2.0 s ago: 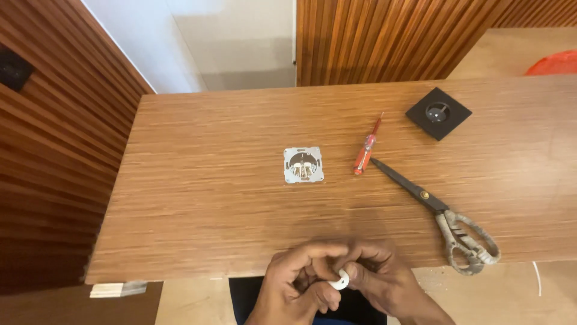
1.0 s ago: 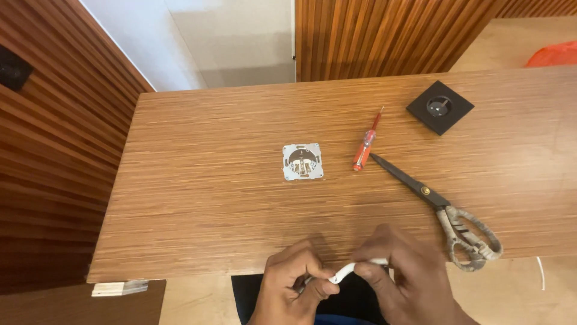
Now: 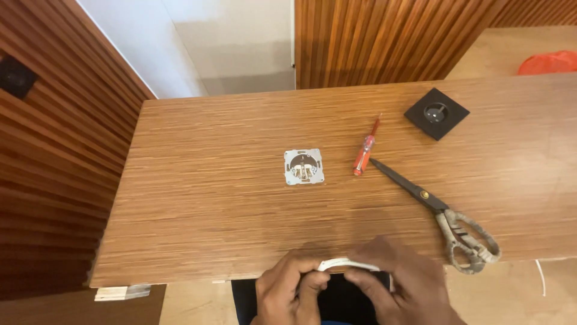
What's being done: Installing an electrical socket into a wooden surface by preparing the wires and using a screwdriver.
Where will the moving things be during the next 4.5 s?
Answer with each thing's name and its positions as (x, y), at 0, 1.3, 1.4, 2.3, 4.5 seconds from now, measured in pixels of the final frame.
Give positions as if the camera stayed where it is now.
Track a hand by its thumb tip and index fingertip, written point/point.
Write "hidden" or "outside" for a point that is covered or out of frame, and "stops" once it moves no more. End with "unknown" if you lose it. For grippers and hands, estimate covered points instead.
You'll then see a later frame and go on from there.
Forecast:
white electrical cable: (335, 263) hidden hidden (385, 241) (296, 239)
large scissors: (437, 205) (437, 205) (437, 205) (437, 205) (364, 262)
left hand: (325, 264)/(322, 266) (304, 288)/(299, 287) (285, 285)/(282, 284) (381, 252)/(390, 237) (324, 231)/(321, 225)
right hand: (351, 267)/(360, 252) (363, 315)/(366, 303) unknown

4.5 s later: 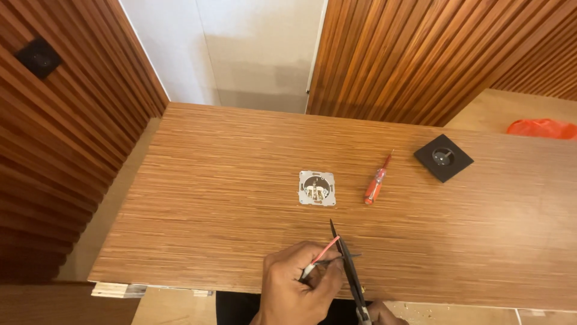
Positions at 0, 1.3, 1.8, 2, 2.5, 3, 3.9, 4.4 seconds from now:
white electrical cable: (309, 269) (311, 279) (310, 279) (313, 281) (318, 302) (312, 306) (324, 305) (330, 292)
large scissors: (358, 296) (354, 301) (354, 307) (354, 310) (353, 317) (361, 322) (374, 324) (378, 308)
left hand: (337, 263)/(335, 258) (338, 267)/(339, 263) (337, 269)/(339, 261) (339, 268)/(340, 259) (343, 306)/(334, 295) (343, 308)/(336, 303) (350, 316)/(333, 317) (351, 285)/(333, 303)

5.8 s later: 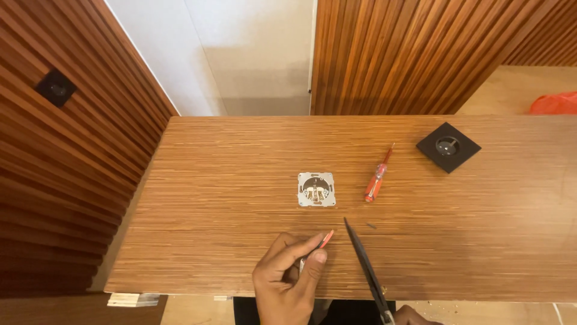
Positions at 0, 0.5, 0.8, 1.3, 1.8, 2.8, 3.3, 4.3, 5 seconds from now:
white electrical cable: (304, 262) (310, 274) (311, 277) (322, 271) (312, 279) (344, 275) (318, 301) (338, 307) (324, 238)
large scissors: (380, 298) (365, 292) (364, 289) (363, 290) (364, 297) (365, 303) (374, 314) (381, 324) (366, 259)
left hand: (324, 251)/(323, 234) (334, 261)/(333, 253) (336, 263)/(335, 262) (327, 259)/(317, 263) (339, 266)/(335, 262) (341, 278)/(335, 276) (345, 314)/(334, 301) (337, 322)/(336, 308) (356, 244)/(321, 248)
right hand: (385, 315)/(392, 318) (373, 318)/(380, 318) (373, 315)/(383, 317) (371, 314)/(381, 319) (374, 307)/(380, 316) (376, 315)/(373, 305) (388, 312)/(389, 305) (405, 309)/(413, 304) (380, 324)/(383, 298)

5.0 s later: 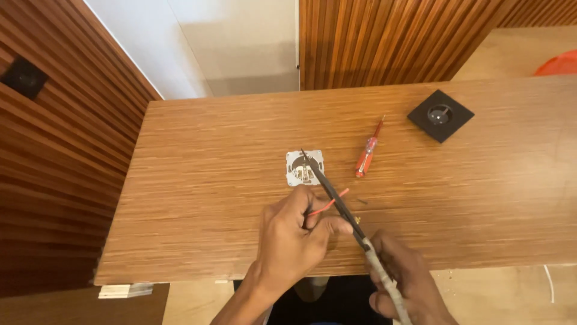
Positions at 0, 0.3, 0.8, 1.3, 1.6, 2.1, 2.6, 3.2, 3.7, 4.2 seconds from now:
white electrical cable: (314, 213) (312, 215) (287, 214) (276, 254) (285, 251) (307, 243) (304, 239) (317, 223) (297, 229) (299, 235)
large scissors: (358, 233) (356, 238) (431, 193) (477, 177) stops
left hand: (348, 218)/(311, 223) (341, 212)/(308, 227) (315, 203)/(306, 197) (296, 179)/(300, 185) (315, 197)/(313, 214) (334, 250)/(331, 254) (329, 238)/(321, 245) (304, 226)/(307, 226) (319, 231)/(314, 234) (317, 230)/(308, 240)
right hand: (373, 295)/(376, 270) (376, 303)/(370, 274) (425, 238)/(428, 222) (480, 226)/(501, 203) (447, 214)/(455, 197) (357, 249)/(358, 243) (354, 254)/(363, 236) (372, 221)/(377, 248) (338, 229)/(339, 226) (340, 233)/(345, 216)

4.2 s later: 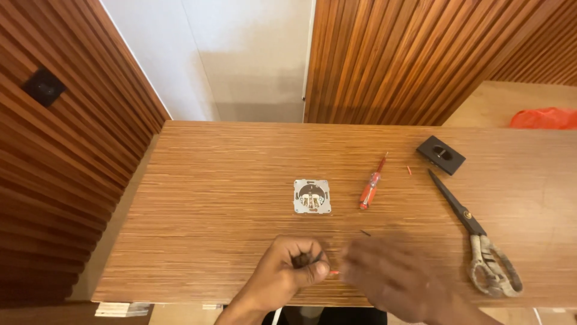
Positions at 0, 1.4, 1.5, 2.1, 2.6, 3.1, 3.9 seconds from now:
white electrical cable: (311, 269) (299, 280) (298, 284) (315, 275) (301, 277) (303, 280) (295, 277)
left hand: (328, 265)/(318, 274) (323, 263)/(319, 273) (324, 265)/(319, 275) (310, 256)/(317, 257) (322, 260)/(315, 267) (318, 261)/(317, 275) (317, 274)/(311, 276)
right hand: (351, 269)/(356, 253) (359, 290)/(350, 272) (361, 287)/(353, 271) (348, 274)/(352, 278) (344, 282)/(340, 273) (358, 273)/(347, 255) (367, 265)/(373, 263)

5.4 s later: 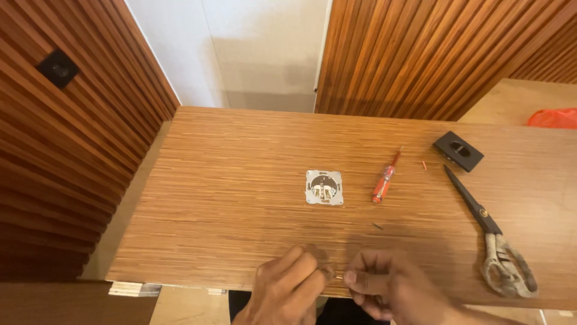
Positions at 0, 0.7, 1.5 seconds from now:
white electrical cable: (330, 277) (306, 277) (309, 273)
left hand: (318, 280)/(312, 285) (328, 276)/(318, 281) (325, 264)/(315, 271)
right hand: (353, 274)/(357, 285) (343, 274)/(348, 270) (339, 260)/(342, 257)

